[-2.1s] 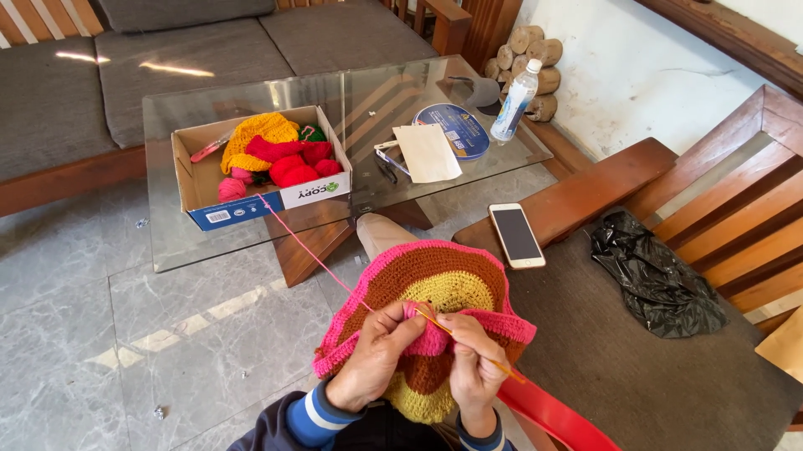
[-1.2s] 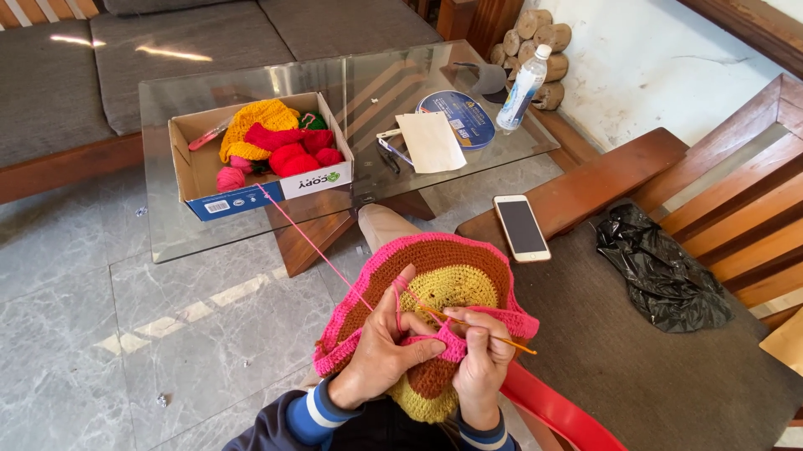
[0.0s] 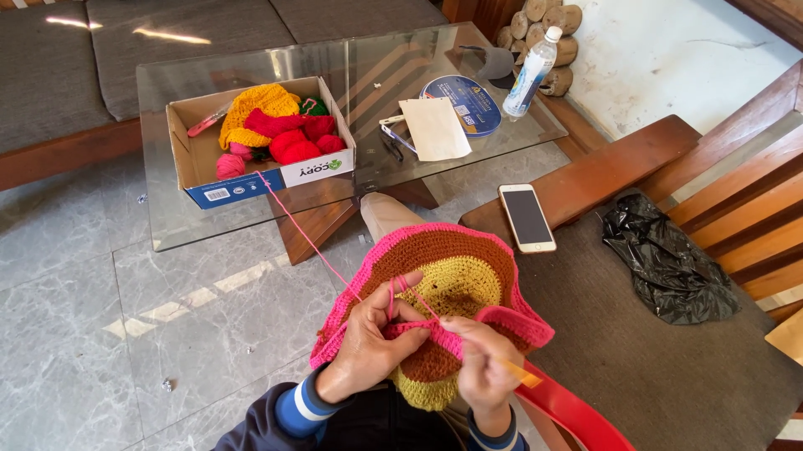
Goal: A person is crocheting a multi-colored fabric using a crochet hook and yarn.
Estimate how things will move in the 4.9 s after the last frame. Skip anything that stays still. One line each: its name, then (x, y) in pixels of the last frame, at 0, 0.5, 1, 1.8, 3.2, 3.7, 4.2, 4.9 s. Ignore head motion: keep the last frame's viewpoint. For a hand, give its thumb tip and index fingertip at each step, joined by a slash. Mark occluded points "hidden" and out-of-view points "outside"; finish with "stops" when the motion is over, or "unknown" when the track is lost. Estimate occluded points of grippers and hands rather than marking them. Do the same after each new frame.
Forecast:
orange crochet hook: (489, 355) (502, 345) (498, 321) (515, 303) (465, 336) (462, 340) (499, 328) (484, 327)
pink yarn ball: (231, 165) (231, 165) (221, 167) (211, 168) (227, 164) (227, 164) (227, 164) (234, 164)
left hand: (429, 328)/(420, 274) (424, 329)/(426, 297) (420, 311)/(421, 316) (409, 298)/(423, 227) (453, 321)/(429, 252) (445, 324)/(430, 257) (434, 321)/(434, 284) (364, 284)/(351, 313)
right hand: (468, 333)/(458, 322) (492, 334)/(481, 334) (499, 316)/(481, 315) (511, 298)/(502, 302) (461, 325)/(459, 317) (453, 328)/(453, 320) (502, 325)/(489, 324) (486, 322)/(471, 327)

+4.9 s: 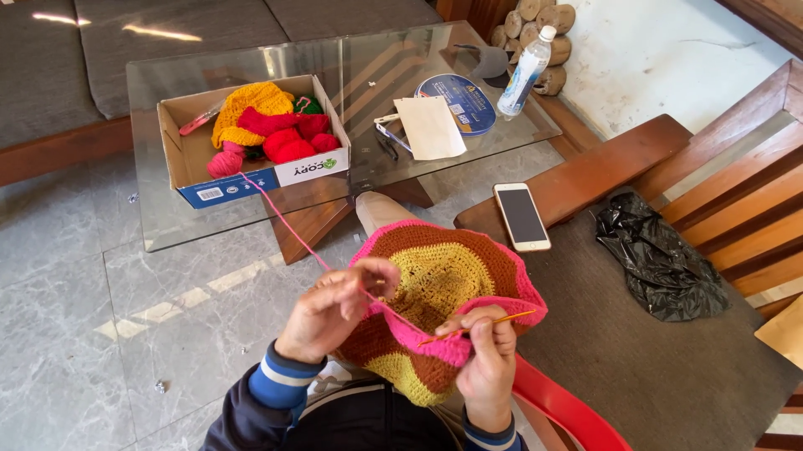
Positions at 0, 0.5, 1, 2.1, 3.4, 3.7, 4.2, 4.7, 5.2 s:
orange crochet hook: (479, 327) (478, 334) (465, 335) (474, 327) (482, 327) (487, 315) (488, 356) (472, 351) (470, 328)
pink yarn ball: (225, 164) (209, 169) stops
left hand: (358, 284)/(345, 314) (443, 318)/(386, 239) (428, 324)/(411, 251) (441, 331)/(429, 263) (435, 335)/(412, 250) (426, 330)/(419, 261) (424, 318)/(412, 262) (418, 319)/(415, 264) (434, 324)/(428, 282)
right hand: (481, 321)/(466, 326) (469, 322)/(457, 312) (461, 329)/(457, 323) (470, 320)/(459, 312) (485, 325)/(478, 318) (502, 309)/(481, 311) (476, 341)/(471, 334) (466, 349)/(467, 337) (465, 319)/(456, 317)

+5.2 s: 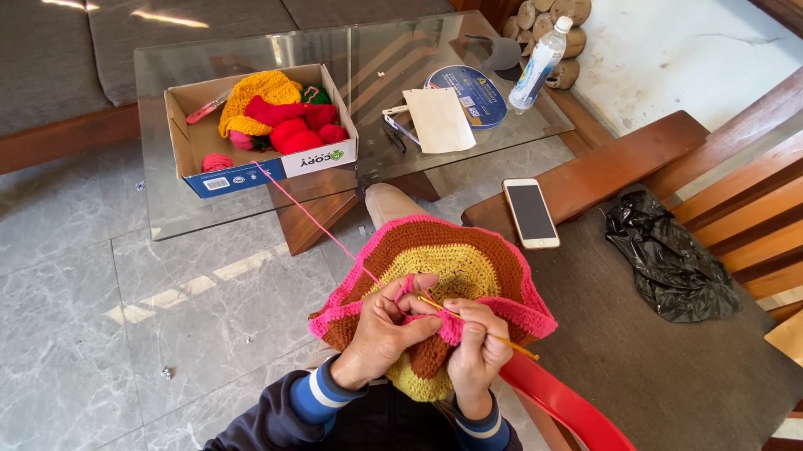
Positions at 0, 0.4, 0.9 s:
orange crochet hook: (478, 327) (457, 343) (504, 336)
left hand: (442, 322)/(437, 279) (443, 323)/(425, 257) (424, 313)/(410, 307)
right hand: (473, 318)/(465, 315) (446, 330)/(449, 324) (502, 327)/(495, 325)

